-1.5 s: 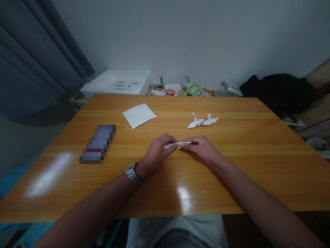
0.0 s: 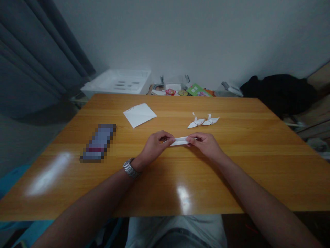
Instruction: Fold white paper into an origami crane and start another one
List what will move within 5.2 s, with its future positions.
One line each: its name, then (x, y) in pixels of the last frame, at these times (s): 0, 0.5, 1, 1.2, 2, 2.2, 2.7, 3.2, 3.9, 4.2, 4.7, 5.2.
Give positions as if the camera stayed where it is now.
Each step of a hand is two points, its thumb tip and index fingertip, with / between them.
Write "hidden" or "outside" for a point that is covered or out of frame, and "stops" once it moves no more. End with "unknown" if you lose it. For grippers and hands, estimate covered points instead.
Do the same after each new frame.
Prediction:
partly folded white origami paper: (180, 141) (179, 144) (180, 144) (180, 148) (179, 155) (179, 155) (179, 154) (177, 152) (177, 153) (176, 153) (177, 147) (179, 148)
left hand: (174, 139)/(173, 140) (177, 144)/(176, 143) (180, 146)/(177, 146) (181, 146)/(178, 146) (180, 144)/(178, 145) (179, 143)/(177, 144) (180, 144)/(179, 145) (177, 141)/(175, 143) (178, 139)/(174, 142) (175, 135)/(175, 139) (171, 135)/(169, 126) (178, 151)/(179, 139)
right hand: (186, 139)/(185, 141) (186, 142)/(183, 145) (184, 141)/(183, 143) (183, 143)/(184, 146) (179, 147)/(184, 152) (178, 148)/(180, 152) (177, 149)/(183, 154) (175, 153)/(180, 157) (175, 152)/(178, 156) (176, 153)/(177, 155) (178, 148)/(180, 147) (181, 147)/(181, 148)

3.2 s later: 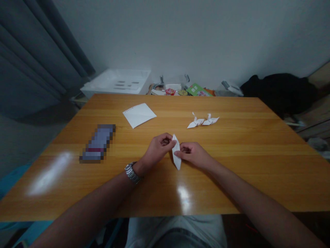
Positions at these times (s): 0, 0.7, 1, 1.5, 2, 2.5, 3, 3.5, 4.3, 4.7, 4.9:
left hand: (177, 141)/(175, 143) (177, 139)/(173, 142) (174, 135)/(174, 139) (171, 135)/(169, 126) (178, 151)/(178, 139) (176, 151)/(179, 139) (173, 145)/(178, 139) (177, 148)/(178, 145) (177, 147)/(176, 147) stops
right hand: (174, 153)/(180, 157) (175, 152)/(177, 156) (175, 153)/(177, 155) (178, 148)/(179, 147) (180, 147)/(181, 148) (182, 150)/(177, 149) (183, 147)/(177, 145) (182, 147)/(177, 145) (180, 147)/(179, 147) stops

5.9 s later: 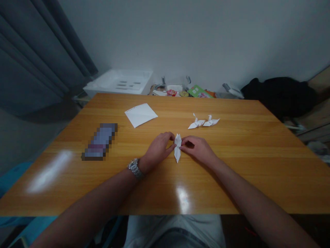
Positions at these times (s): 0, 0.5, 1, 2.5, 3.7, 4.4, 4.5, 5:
partly folded white origami paper: (177, 148) (177, 148) (177, 148) (176, 141) (178, 140) (177, 143) (177, 143) (178, 147)
left hand: (176, 145)/(175, 142) (176, 145)/(175, 146) (175, 143)/(174, 143) (176, 154)/(175, 144) (176, 156)/(176, 143) (175, 146)/(175, 145) stops
right hand: (181, 148)/(181, 147) (181, 146)/(181, 148) (180, 144)/(182, 144) (183, 148)/(177, 140) (182, 153)/(180, 138) (183, 147)/(179, 143) (183, 147)/(180, 144) (184, 144)/(182, 145)

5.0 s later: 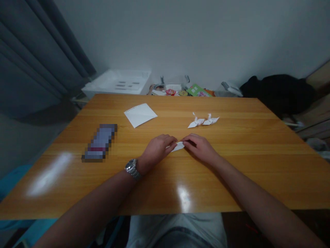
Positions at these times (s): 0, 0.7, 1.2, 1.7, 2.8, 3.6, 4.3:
right hand: (184, 143)/(182, 144) (184, 147)/(179, 144) (183, 149)/(179, 150) (183, 148)/(179, 147) stops

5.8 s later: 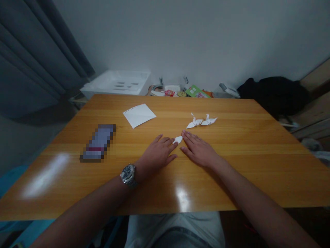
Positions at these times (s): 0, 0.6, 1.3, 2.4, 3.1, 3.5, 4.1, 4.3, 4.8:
partly folded white origami paper: (178, 140) (177, 141) (176, 144) (176, 145) stops
left hand: (177, 156)/(178, 145) (176, 151)/(179, 143) (174, 147)/(174, 142) stops
right hand: (182, 148)/(181, 134) (182, 146)/(177, 143) (181, 147)/(178, 147) (180, 147)/(177, 143) (179, 146)/(180, 147) (178, 147)/(178, 147) (179, 146)/(180, 148) stops

